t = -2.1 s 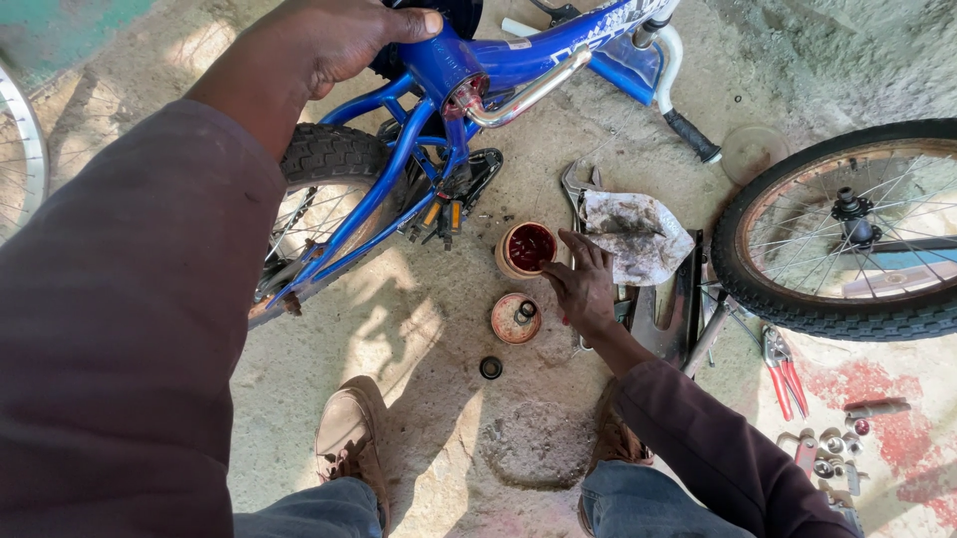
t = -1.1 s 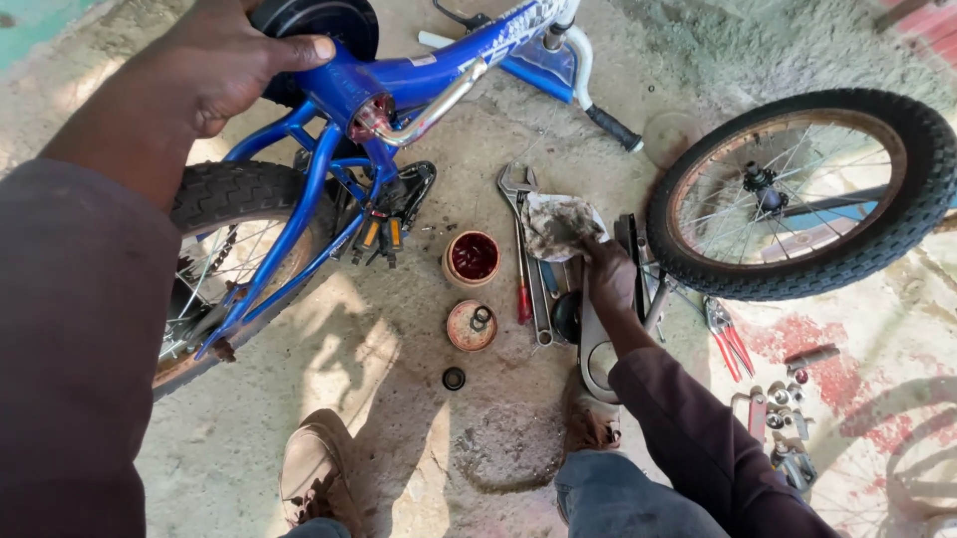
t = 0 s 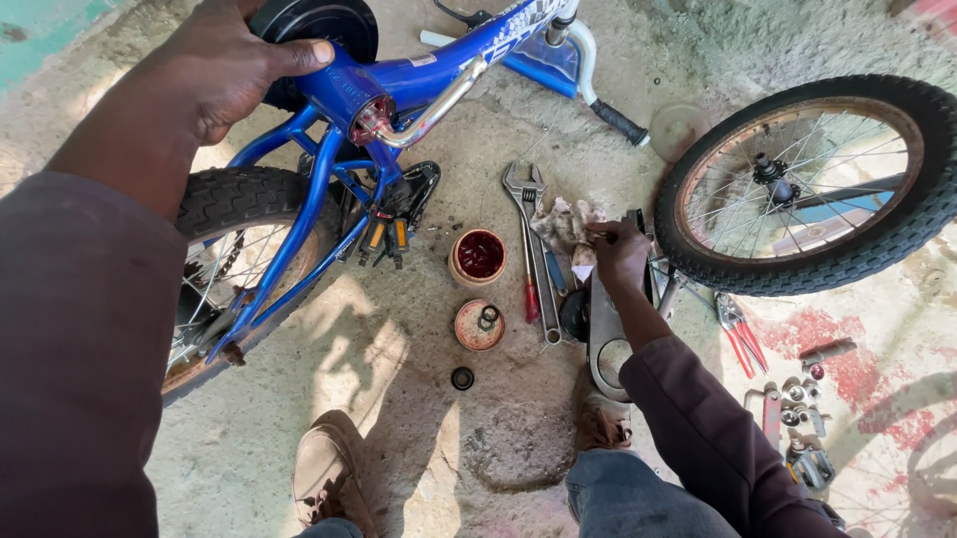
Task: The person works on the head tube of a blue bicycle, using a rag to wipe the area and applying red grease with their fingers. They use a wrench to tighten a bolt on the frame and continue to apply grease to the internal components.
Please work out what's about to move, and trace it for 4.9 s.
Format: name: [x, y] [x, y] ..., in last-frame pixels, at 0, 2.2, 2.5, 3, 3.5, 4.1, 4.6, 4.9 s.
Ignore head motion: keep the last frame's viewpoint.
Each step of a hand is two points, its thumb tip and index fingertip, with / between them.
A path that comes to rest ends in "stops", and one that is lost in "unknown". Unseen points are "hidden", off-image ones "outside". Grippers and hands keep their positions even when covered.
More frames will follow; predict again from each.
stained white rag: [570, 232] [505, 265] stops
black bearing cone ring: [462, 378] [436, 287] [454, 187] [490, 54] [426, 115] [412, 113] [382, 123] [379, 121]
blue and white bicycle: [354, 105] hidden [350, 105] [348, 90] [349, 92] [363, 72] [367, 84] [357, 81]
right hand: [596, 241]/[591, 231] [435, 299]/[444, 297] [457, 202]/[460, 196] [509, 51]/[486, 28] [420, 120]/[427, 113] [426, 96]/[406, 131] [404, 101]/[393, 127] [400, 109]/[404, 133]

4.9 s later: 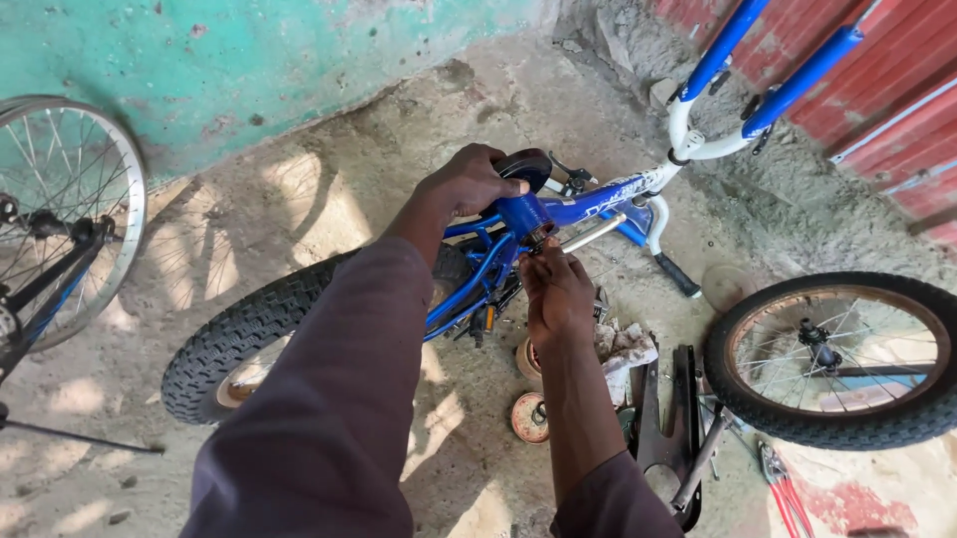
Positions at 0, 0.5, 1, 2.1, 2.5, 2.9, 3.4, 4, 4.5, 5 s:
right hand: [558, 241]/[554, 256] [546, 243]/[555, 260] [569, 240]/[543, 257] [562, 241]/[550, 259] [554, 240]/[556, 261] [539, 243]/[558, 252] [545, 242]/[554, 253] [535, 242]/[555, 251] [555, 241]/[551, 257] [546, 237]/[547, 259]

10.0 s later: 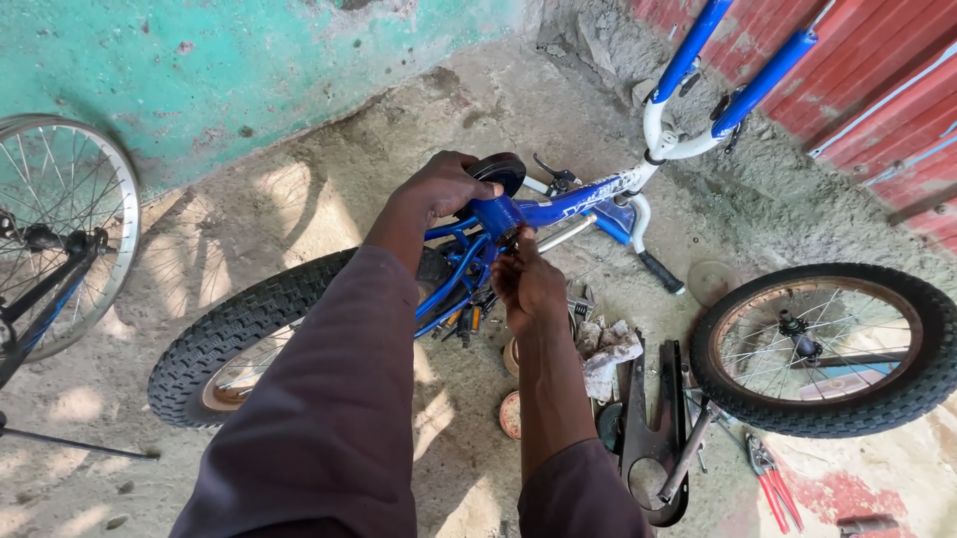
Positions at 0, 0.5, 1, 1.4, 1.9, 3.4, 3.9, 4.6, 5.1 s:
right hand: [535, 228]/[524, 251] [517, 232]/[528, 246] [531, 228]/[519, 253] [527, 231]/[522, 246] [504, 245]/[522, 257] [538, 226]/[514, 249] [505, 231]/[527, 238] [529, 227]/[517, 241] [511, 231]/[525, 239]

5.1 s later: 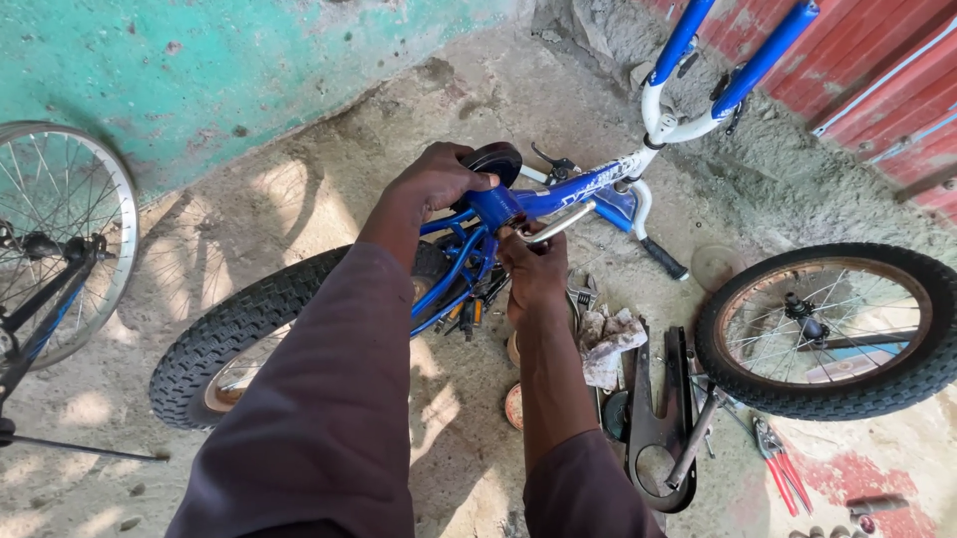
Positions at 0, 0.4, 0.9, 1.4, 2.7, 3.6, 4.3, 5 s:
right hand: [512, 224]/[528, 232] [511, 225]/[521, 241] [528, 220]/[527, 239] [526, 224]/[522, 247] [532, 218]/[520, 244] [506, 243]/[521, 233] [498, 247]/[527, 234] [491, 259]/[512, 240]

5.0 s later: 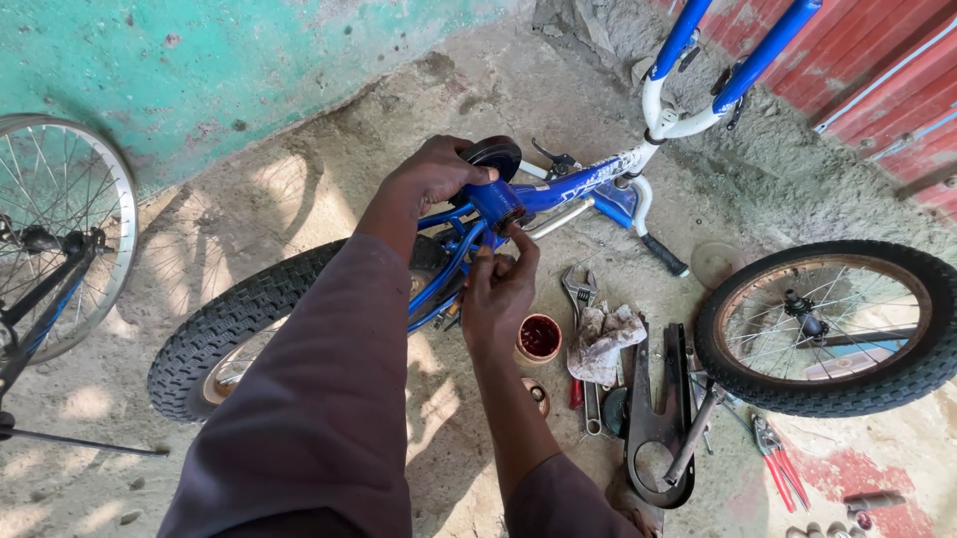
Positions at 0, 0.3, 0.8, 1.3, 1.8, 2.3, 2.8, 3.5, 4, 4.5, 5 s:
right hand: [491, 252]/[513, 232] [479, 269]/[500, 265] [498, 248]/[526, 225] [512, 242]/[525, 221] [469, 292]/[481, 290] [512, 231]/[525, 218] [522, 253]/[526, 238] [519, 216]/[529, 224] [510, 222]/[528, 230] [503, 245]/[520, 227] [495, 267]/[515, 252]

